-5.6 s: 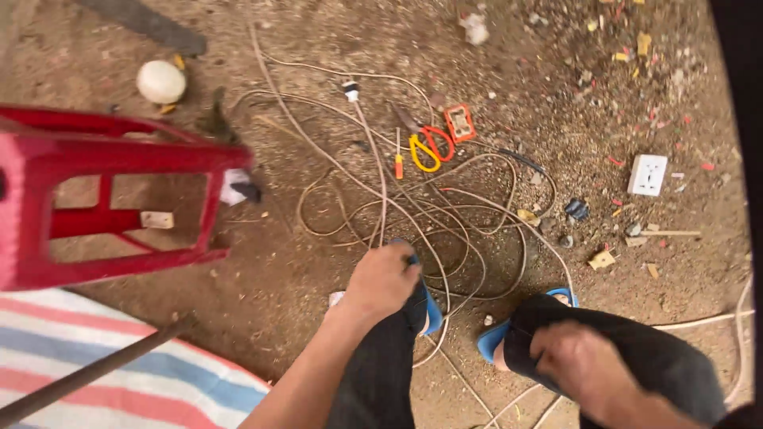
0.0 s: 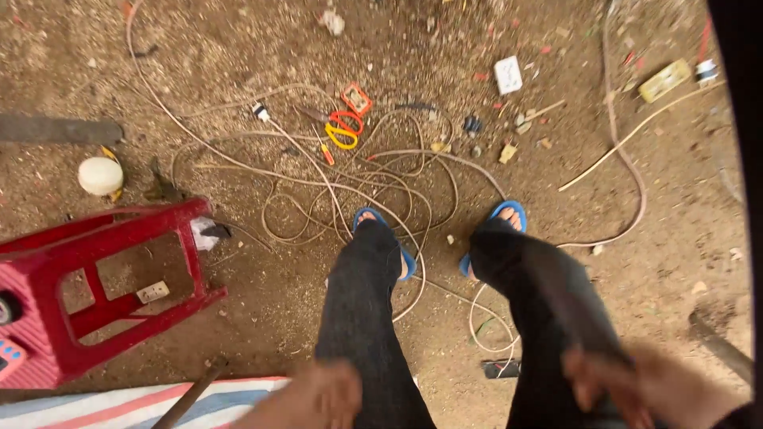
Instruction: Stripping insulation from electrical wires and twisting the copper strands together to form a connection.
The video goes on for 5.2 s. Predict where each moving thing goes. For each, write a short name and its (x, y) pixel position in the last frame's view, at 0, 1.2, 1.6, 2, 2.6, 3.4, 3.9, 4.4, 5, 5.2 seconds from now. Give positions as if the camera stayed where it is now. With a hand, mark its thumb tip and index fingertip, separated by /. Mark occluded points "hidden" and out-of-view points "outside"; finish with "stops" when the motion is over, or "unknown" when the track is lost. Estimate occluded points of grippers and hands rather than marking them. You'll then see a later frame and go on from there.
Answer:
grey cable with red and green wire ends: (441, 156) (475, 215) (457, 208) (414, 221) (390, 225) (380, 245) (375, 245) stops
knife with blue handle: (587, 328) (508, 151) (459, 169) (432, 198) (428, 187) (428, 183) (424, 190) (414, 207) (404, 206) (404, 206)
left hand: (339, 401)/(344, 403) (413, 175)/(417, 178) (400, 120)/(410, 119) (404, 138)/(404, 139) (393, 155)/(392, 154) (400, 184)/(399, 184) (384, 183)/(386, 185) (378, 179)/(377, 175) stops
right hand: (593, 375)/(583, 384) (465, 143)/(459, 137) (432, 158)/(435, 166) (414, 176)/(410, 188) (408, 171)/(406, 177) (406, 170)/(413, 178) (420, 175)/(404, 182) (403, 167)/(397, 174) (386, 187)/(390, 174) (385, 188)/(390, 175)

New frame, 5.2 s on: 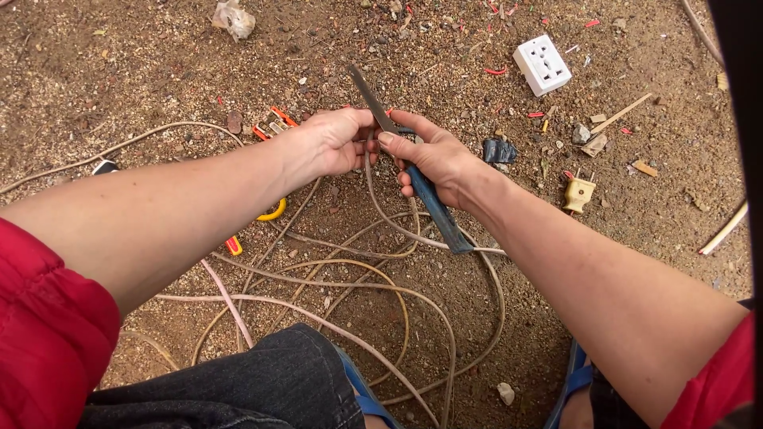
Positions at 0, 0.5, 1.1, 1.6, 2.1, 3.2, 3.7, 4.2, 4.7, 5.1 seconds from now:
grey cable with red and green wire ends: (377, 207) (378, 210) (375, 212) (389, 209) (414, 192) (411, 209) (411, 209) (413, 202) (421, 197) (428, 192)
knife with blue handle: (408, 161) (426, 138) (436, 136) (453, 111) (469, 133) stops
orange socket housing: (274, 123) (274, 123) (274, 123) (274, 123) (274, 123) (284, 134) (288, 122) (336, 57) (351, 54) (345, 54)
left hand: (376, 124)/(379, 123) (391, 117)/(391, 119) (393, 125)/(392, 127) (361, 121)/(367, 128) (296, 108)/(301, 108) (275, 111)/(267, 117) (298, 112)/(244, 99) (337, 89)/(322, 20) (349, 67)/(359, 40) (334, 42)/(342, 40)
right hand: (382, 133)/(395, 114) (399, 115)/(404, 119) (403, 116)/(405, 117) (440, 120)/(470, 83) (377, 127)/(368, 136) (372, 121)/(368, 125) (366, 129)/(356, 136) (392, 107)/(387, 94) (393, 88)/(385, 80) (389, 81)/(382, 75)

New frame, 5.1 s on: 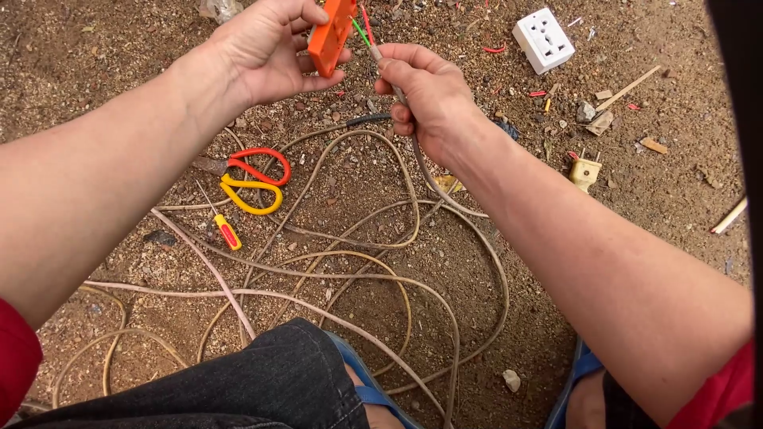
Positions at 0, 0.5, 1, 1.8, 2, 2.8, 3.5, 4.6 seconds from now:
grey cable with red and green wire ends: (429, 179) (423, 177) (426, 171) (430, 186) (431, 182) (425, 198) (426, 216) (422, 230)
orange socket housing: (333, 33) (261, 118) stops
left hand: (321, 23)/(332, 20) (298, 79)/(270, 45) (365, 16)/(365, 15) (293, 81)/(301, 73) (294, 73)/(302, 65) (322, 66)/(330, 53) (327, 108)/(334, 93) (317, 118)/(350, 89)
right hand: (384, 62)/(375, 56) (384, 67)/(374, 59) (393, 64)/(386, 53) (358, 103)/(345, 98) (356, 100)/(347, 95) (364, 100)/(356, 98) (376, 122)/(364, 124) (372, 146)/(362, 151)

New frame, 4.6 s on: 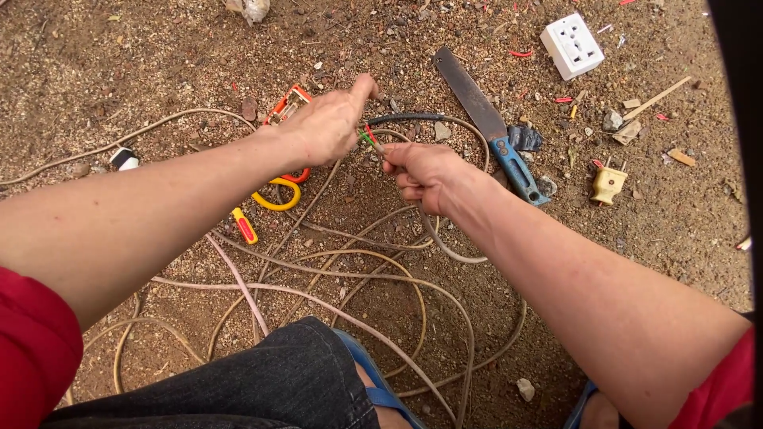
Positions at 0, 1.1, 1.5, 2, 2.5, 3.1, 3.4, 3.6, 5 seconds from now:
grey cable with red and green wire ends: (434, 235) (424, 247) (427, 253) (428, 256) (433, 257) (430, 261) (427, 261) (429, 263) (430, 269)
left hand: (334, 120)/(368, 92) (351, 128)/(356, 118) (366, 141)/(369, 120) (362, 144)/(363, 131) (392, 144)/(409, 124) (368, 149)/(376, 129) (371, 152)/(382, 134) (387, 150)/(396, 128) (380, 143)/(417, 110)
right hand: (388, 150)/(377, 154) (379, 149)/(378, 150) (376, 140)/(381, 150) (369, 145)/(378, 147) (402, 140)/(416, 144) (383, 150)/(389, 155) (385, 155)/(402, 158) (394, 150)/(412, 151) (397, 151)/(414, 156)

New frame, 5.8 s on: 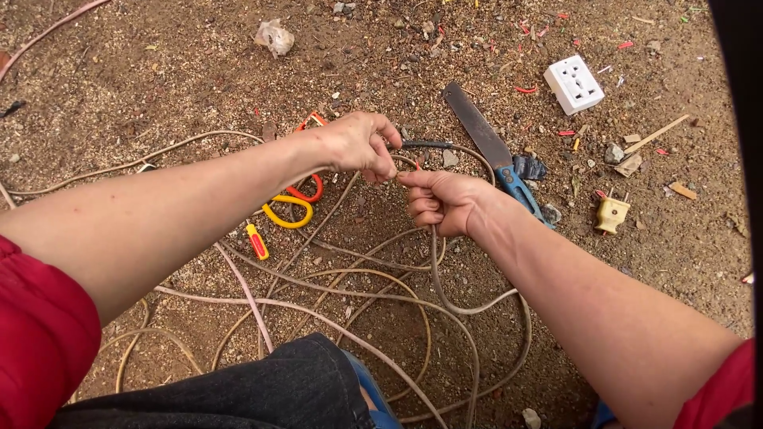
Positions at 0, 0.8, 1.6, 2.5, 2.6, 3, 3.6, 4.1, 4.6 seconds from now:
left hand: (388, 174)/(397, 149) (381, 173)/(392, 155) (381, 164)/(394, 151) (384, 157)/(391, 146) (392, 161)/(400, 145) (383, 173)/(391, 149) (377, 169)/(383, 149) (387, 173)/(389, 146) (379, 172)/(386, 148)

